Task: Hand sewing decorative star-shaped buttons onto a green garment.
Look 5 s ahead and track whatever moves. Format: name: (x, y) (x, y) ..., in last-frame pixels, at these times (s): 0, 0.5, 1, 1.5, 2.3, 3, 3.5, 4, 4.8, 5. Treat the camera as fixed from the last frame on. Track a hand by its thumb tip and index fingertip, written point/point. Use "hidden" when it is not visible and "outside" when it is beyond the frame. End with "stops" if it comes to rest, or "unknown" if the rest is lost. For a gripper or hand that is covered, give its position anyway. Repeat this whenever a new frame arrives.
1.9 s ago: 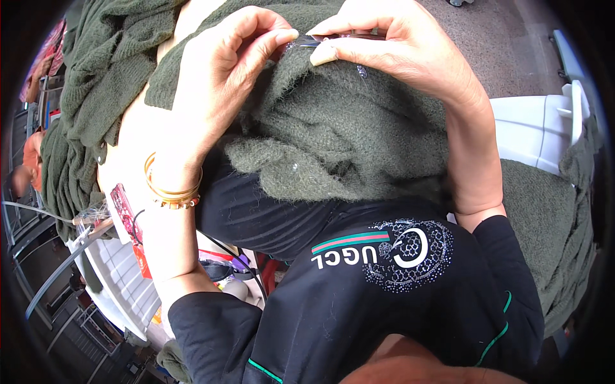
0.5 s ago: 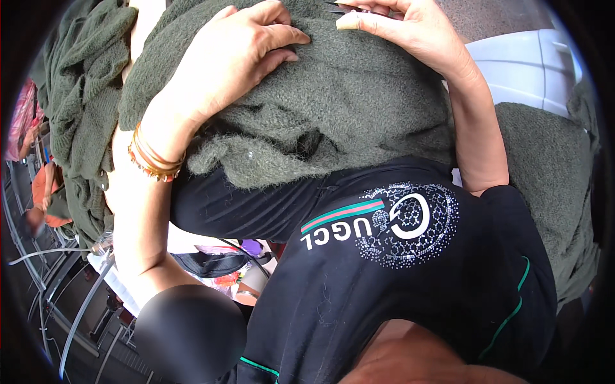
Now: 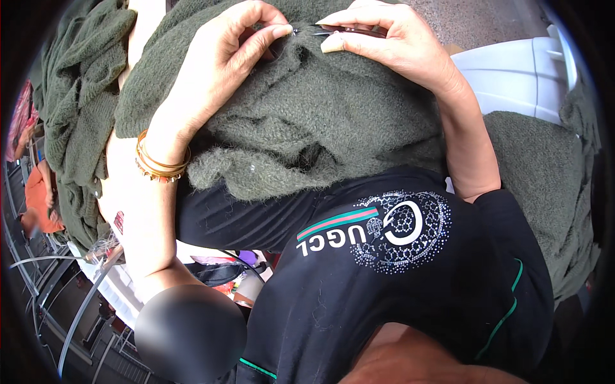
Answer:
metal thread snips: (348, 32) (328, 24) (326, 24) (324, 24) (300, 28) (395, 21) (423, 25) (423, 30) (415, 43) (412, 39)
green buttoned knit cardigan: (303, 106) (289, 109) (282, 109) (283, 112) (257, 124) (253, 92) (232, 86) (102, 112) (69, 109) (69, 109)
green buttoned knit cardigan: hidden hidden hidden hidden hidden hidden hidden (326, 99) (320, 81) (316, 80)
left hand: (279, 32)/(281, 30) (279, 28)/(279, 26) (277, 20)/(281, 22) (274, 22)/(277, 21) (262, 24)/(266, 23) (165, 144)/(143, 135) unknown
right hand: (342, 42)/(334, 25) (322, 32)/(315, 17) unknown

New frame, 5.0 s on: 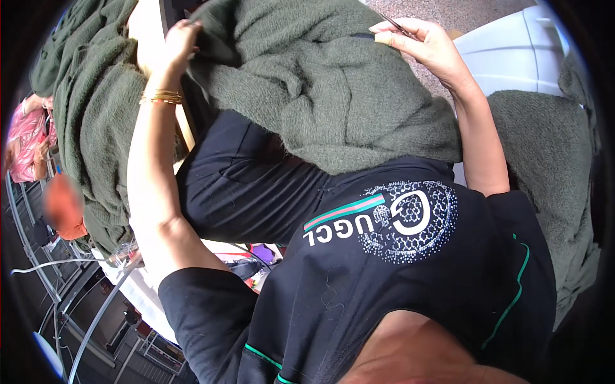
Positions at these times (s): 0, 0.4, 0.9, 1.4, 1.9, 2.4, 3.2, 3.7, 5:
metal thread snips: (399, 28) (384, 5) outside outside outside outside outside outside outside
green buttoned knit cardigan: (317, 82) (331, 73) (326, 75) (322, 67) (331, 72) (331, 76) (336, 78) (333, 82) (340, 80)
left hand: (197, 26)/(196, 28) (78, 43)/(86, 37) outside outside outside outside outside outside outside
right hand: (383, 43)/(372, 30) (293, 87)/(289, 56) outside outside outside (325, 5)/outside outside outside (348, 3)/outside

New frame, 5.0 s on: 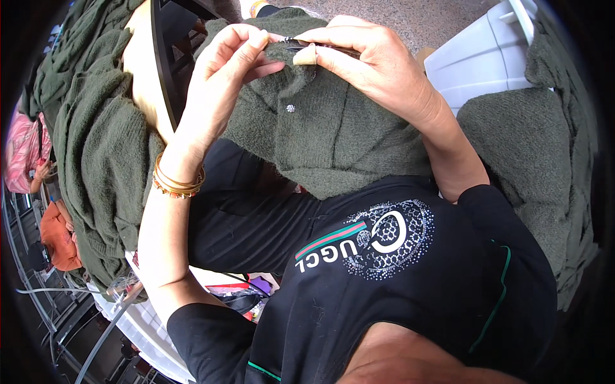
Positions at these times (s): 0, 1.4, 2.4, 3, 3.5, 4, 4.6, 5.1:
metal thread snips: (322, 46) hidden (303, 7) (298, 6) (327, 13) (315, 30) (317, 49) (323, 44)
green buttoned knit cardigan: (317, 120) (318, 113) (312, 115) (311, 117) (313, 118) (308, 123) stops
left hand: (257, 38)/(270, 39) (267, 45)/(258, 31) (292, 57)/(283, 51) (295, 54)/(277, 43) (277, 43)/(284, 45) (261, 46)/(270, 44) stops
right hand: (317, 53)/(305, 38) (295, 7)/(291, 16) (291, 9)/(284, 14) (290, 10)/(281, 13) (311, 6)/(309, 16) (325, 43)/(309, 27) (315, 64)/(297, 46) (326, 56)/(304, 35)

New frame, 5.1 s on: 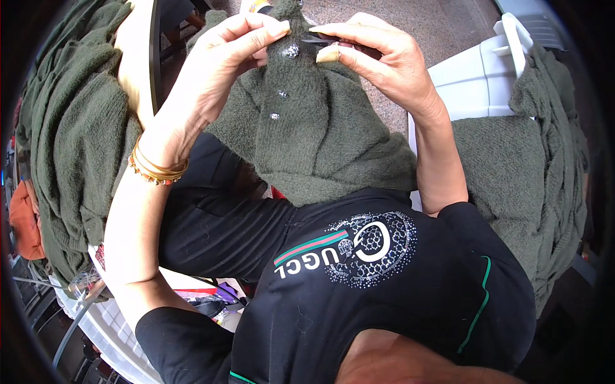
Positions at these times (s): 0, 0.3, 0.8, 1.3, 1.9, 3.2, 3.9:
metal thread snips: (336, 42) (328, 48) (330, 53) (330, 59) (327, 68) (363, 37) (375, 36)
left hand: (276, 30)/(282, 33) (282, 36)/(288, 37) (277, 39)/(285, 41) (285, 45)/(291, 45) (285, 51)/(293, 51) (302, 96)/(312, 55) (301, 67)/(311, 56)
right hand: (337, 54)/(320, 30) (327, 60)/(310, 41) (329, 66)/(309, 45) (328, 70)/(310, 50) (327, 79)/(308, 62) (335, 34)/(331, 34) (344, 29)/(343, 31)

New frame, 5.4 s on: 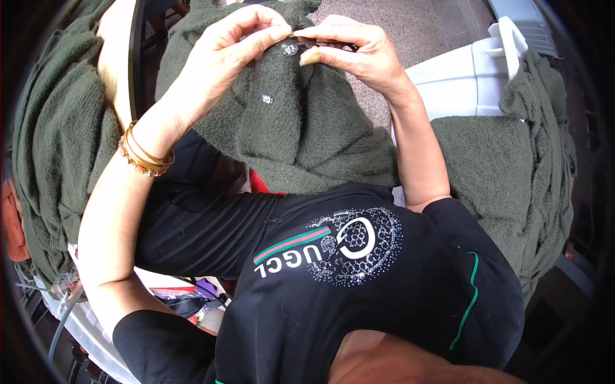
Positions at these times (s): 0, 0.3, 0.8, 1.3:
metal thread snips: (329, 43) (324, 49) (316, 57) (346, 38)
green buttoned knit cardigan: (286, 110) (286, 113) (283, 124) (288, 119)
left hand: (279, 35)/(284, 37) (277, 37)/(282, 39) (285, 33)/(285, 40) (285, 43)/(293, 49)
right hand: (316, 54)/(301, 36) (315, 61)/(298, 46) (314, 71)/(300, 53) (314, 37)/(323, 45)

